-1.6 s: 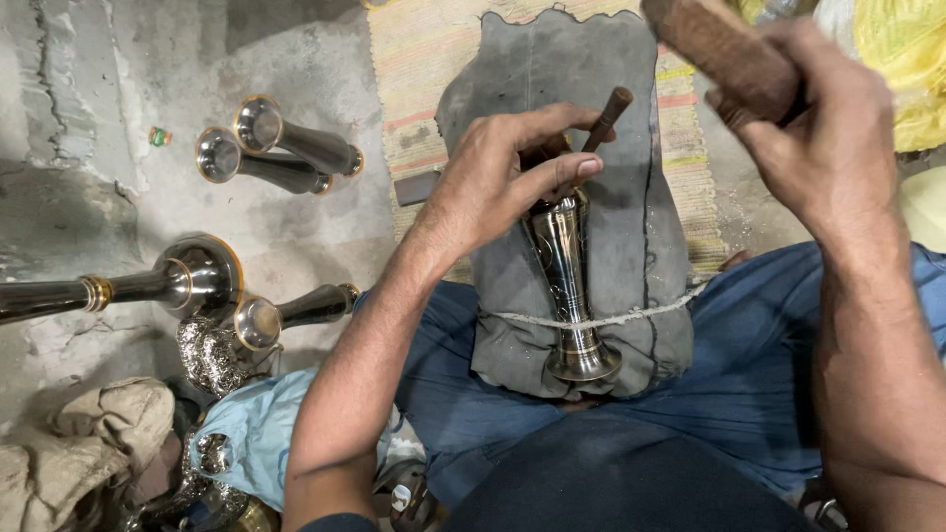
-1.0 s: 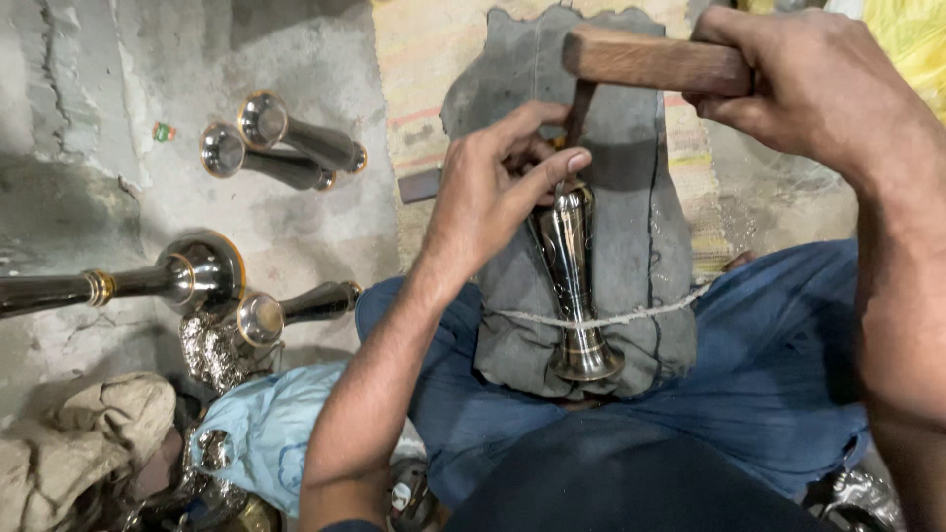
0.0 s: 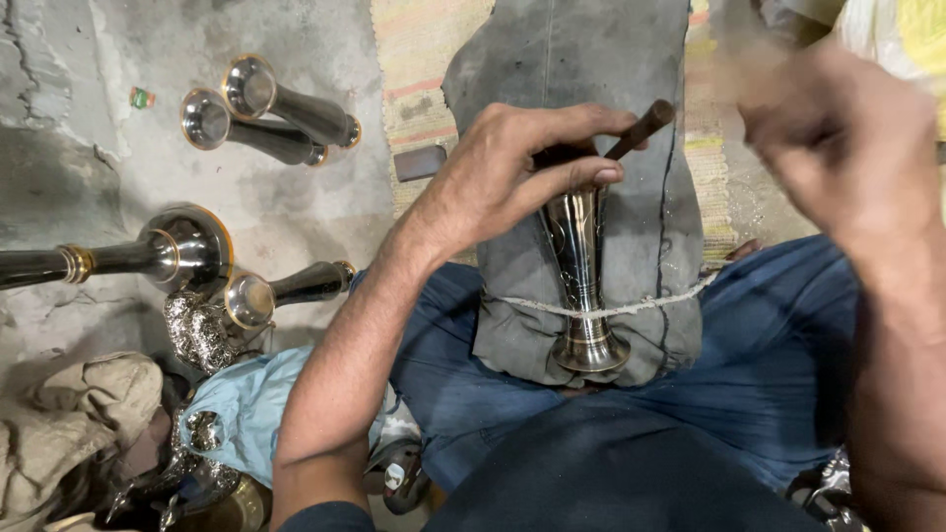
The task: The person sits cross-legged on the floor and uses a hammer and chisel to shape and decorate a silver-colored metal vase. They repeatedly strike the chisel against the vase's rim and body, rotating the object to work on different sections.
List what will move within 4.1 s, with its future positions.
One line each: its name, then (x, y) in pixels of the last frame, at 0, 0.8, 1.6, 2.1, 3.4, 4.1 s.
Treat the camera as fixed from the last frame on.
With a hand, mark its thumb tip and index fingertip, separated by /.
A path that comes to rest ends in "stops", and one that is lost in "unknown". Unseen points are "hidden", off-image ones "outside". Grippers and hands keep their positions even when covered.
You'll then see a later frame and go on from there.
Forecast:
wooden block mallet: (761, 86) (822, 34) (754, 24) (658, 30) (705, 48) (752, 26)
dark metal chisel: (636, 134) (619, 114) (587, 93) (576, 109) (620, 94) (610, 94)
left hand: (617, 177)/(632, 123) (602, 160)/(626, 112) (590, 144)/(591, 98) (573, 153)/(569, 99) (606, 147)/(604, 100) (604, 140)/(599, 97)
right hand: (770, 119)/(783, 112) (762, 77)/(786, 52) (724, 52)/(722, 47) (716, 57)/(727, 56) (709, 114)/(735, 68) (717, 84)/(775, 69)

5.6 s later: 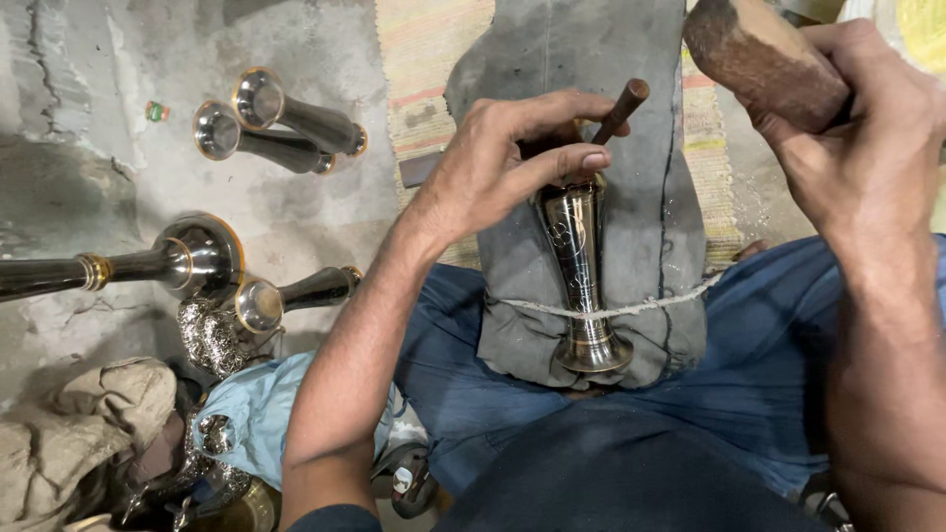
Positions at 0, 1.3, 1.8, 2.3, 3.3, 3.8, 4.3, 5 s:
wooden block mallet: (766, 62) (661, 45) (780, 42) (721, 51) (694, 9) (606, 56) (617, 89) (703, 51)
dark metal chisel: (616, 117) (576, 114) (595, 126) (578, 106) (548, 112) (551, 136) (530, 153) (609, 92)
left hand: (594, 154)/(609, 112) (575, 156)/(568, 115) (583, 171)/(592, 120) (568, 154)/(582, 110) (559, 156)/(559, 118) (559, 173)/(555, 141) (521, 177)/(529, 152) (609, 141)/(599, 88)
right hand: (763, 113)/(802, 80) (723, 83)/(740, 58) (729, 94)/(767, 57) (757, 95)/(778, 42) (704, 49)/(710, 25) (688, 71)/(703, 46) (652, 146)/(663, 57) (668, 133)/(705, 67)

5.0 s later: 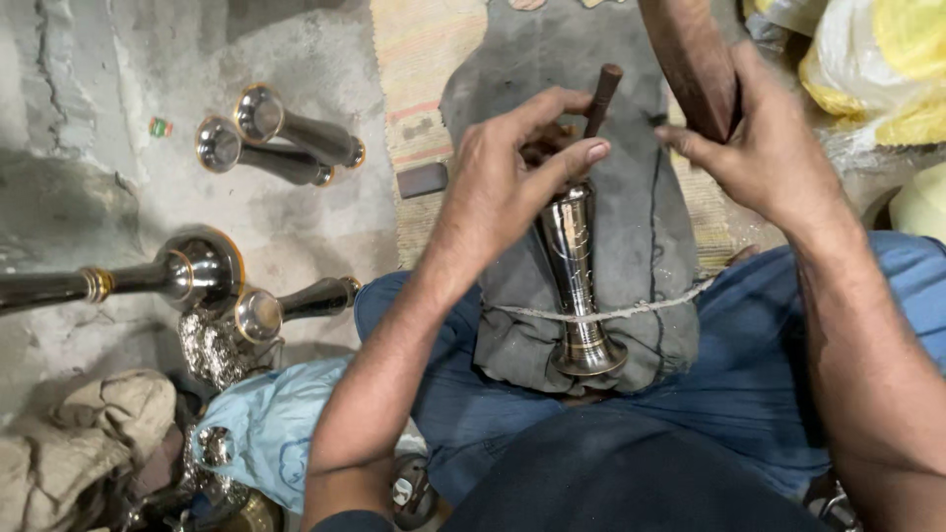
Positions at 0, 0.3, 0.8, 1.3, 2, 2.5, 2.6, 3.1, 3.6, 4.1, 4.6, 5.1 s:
wooden block mallet: (692, 62) (698, 58) (747, 43) (686, 38) (706, 100) (787, 49) (703, 85) (751, 36) (652, 43) (650, 68) (739, 33) (628, 64)
dark metal chisel: (600, 102) (615, 109) (602, 112) (584, 109) (608, 138) (610, 122) (605, 135) (592, 115) (569, 111) (566, 132) (585, 126) (499, 118)
left hand: (601, 150)/(591, 99) (606, 157)/(603, 110) (599, 158)/(591, 107) (588, 157)/(577, 114) (598, 170)/(603, 120) (595, 162)/(610, 118) (592, 168)/(606, 123) (583, 161)/(593, 116) (572, 157)/(566, 115) (567, 160)/(565, 115) (577, 169)/(582, 120) (518, 150)/(507, 111)
right hand: (660, 141)/(694, 77) (714, 109)/(744, 82) (708, 100)/(738, 89) (708, 95)/(734, 75) (729, 135)/(764, 104) (739, 98)/(778, 80) (743, 104)/(768, 91) (714, 85)/(741, 69) (705, 81)/(717, 66) (708, 88)/(734, 58) (723, 86)/(734, 30) (627, 160)/(654, 40)

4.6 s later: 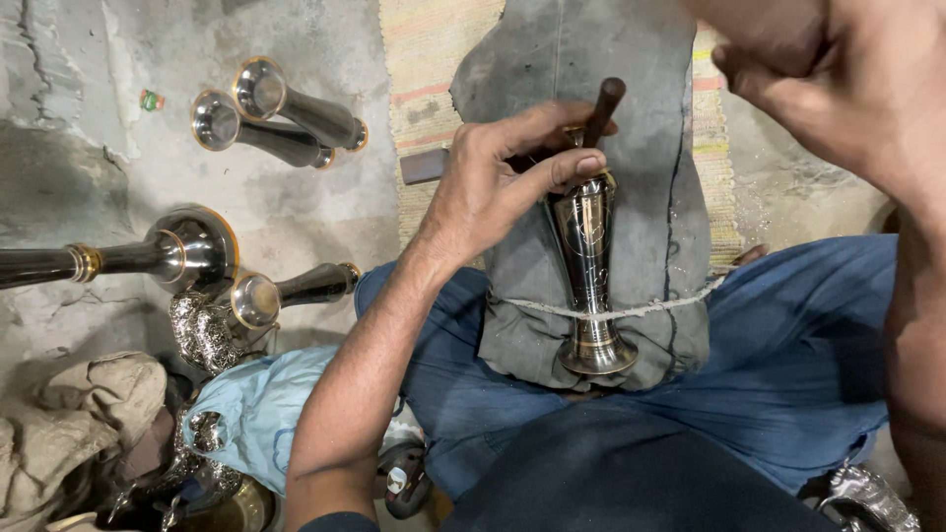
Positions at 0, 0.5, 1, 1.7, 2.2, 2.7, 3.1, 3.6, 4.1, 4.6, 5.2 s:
wooden block mallet: (761, 27) (648, 54) (624, 90) (797, 42) (687, 55) (717, 30) (755, 68) (747, 56) (701, 41) (724, 15) (792, 45)
dark metal chisel: (600, 117) (510, 105) (568, 94) (639, 103) (606, 90) (610, 106) (633, 122) (617, 102) (603, 99) (581, 103) (617, 132)
left hand: (590, 161)/(597, 110) (529, 139)/(519, 97) (580, 135)/(568, 98) (622, 147)/(626, 96) (604, 143)/(599, 94) (608, 153)/(599, 97) (620, 164)/(628, 111) (600, 149)/(613, 100) (593, 151)/(600, 103) (585, 149)/(582, 102) (596, 173)/(615, 119)
right hand: (740, 82)/(756, 23) (640, 154)/(676, 30) (625, 180)/(626, 98) (727, 107)/(759, 85) (721, 116)/(735, 80) (724, 102)/(752, 69) (733, 126)/(760, 94) (746, 100)/(787, 63) (727, 94)/(764, 65) (712, 76)/(750, 63) (737, 106)/(760, 81)

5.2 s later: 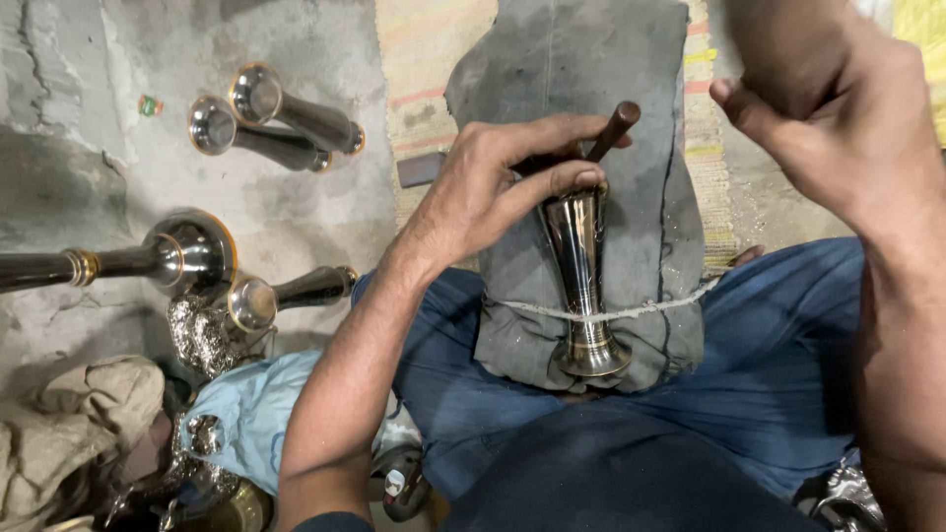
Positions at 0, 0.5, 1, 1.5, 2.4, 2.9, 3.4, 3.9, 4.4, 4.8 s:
wooden block mallet: (783, 47) (707, 39) (668, 19) (632, 10) (675, 24) (601, 99) (707, 41) (751, 59) (676, 39) (654, 37)
dark metal chisel: (610, 134) (589, 106) (567, 104) (551, 107) (569, 129) (464, 109) (600, 99) (618, 109) (588, 101) (574, 101)
left hand: (590, 175)/(608, 122) (580, 154)/(597, 104) (568, 151)/(571, 104) (560, 154)/(559, 112) (559, 173)/(568, 123) (491, 130)/(481, 105) (593, 144)/(598, 101) (602, 153)/(610, 102) (588, 146)/(586, 99) (580, 146)/(570, 104)
right hand: (729, 108)/(752, 83) (724, 84)/(752, 33) (711, 84)/(734, 56) (690, 53)/(725, 30) (700, 75)/(708, 22) (583, 202)/(589, 99) (678, 117)/(718, 47) (728, 97)/(768, 66) (715, 84)/(723, 47) (705, 82)/(711, 46)

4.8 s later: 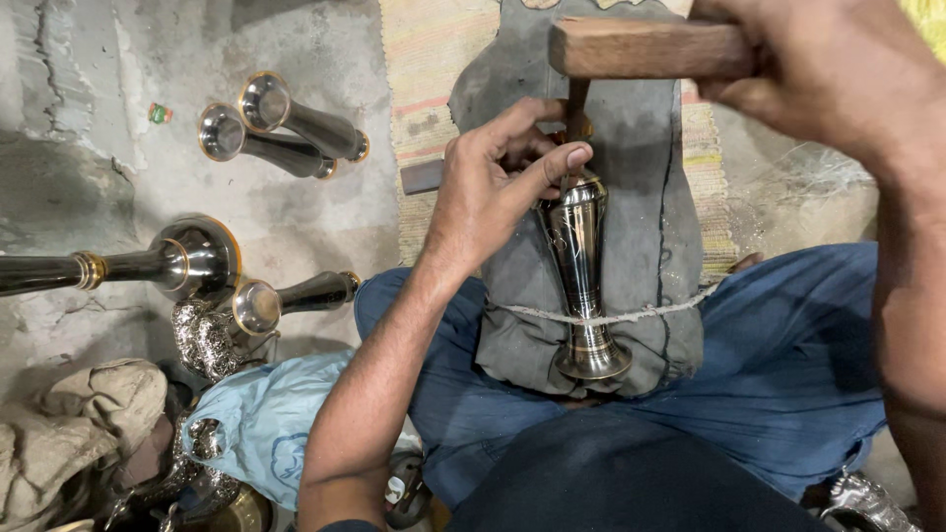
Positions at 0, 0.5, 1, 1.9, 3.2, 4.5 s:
wooden block mallet: (653, 49) (734, 39) (722, 71) (742, 97) (721, 95) (708, 62)
dark metal chisel: (575, 111) (595, 120) (547, 71) (621, 107) (615, 91) (591, 103)
left hand: (581, 154)/(571, 114) (588, 166)/(592, 124) (561, 115)/(557, 67) (598, 137)/(623, 75) (596, 133)/(612, 70) (580, 136)/(580, 78)
right hand: (704, 92)/(709, 58) (714, 109)/(755, 76) (714, 124)/(756, 95) (724, 134)/(766, 100) (729, 137)/(763, 106) (765, 100)/(789, 82)

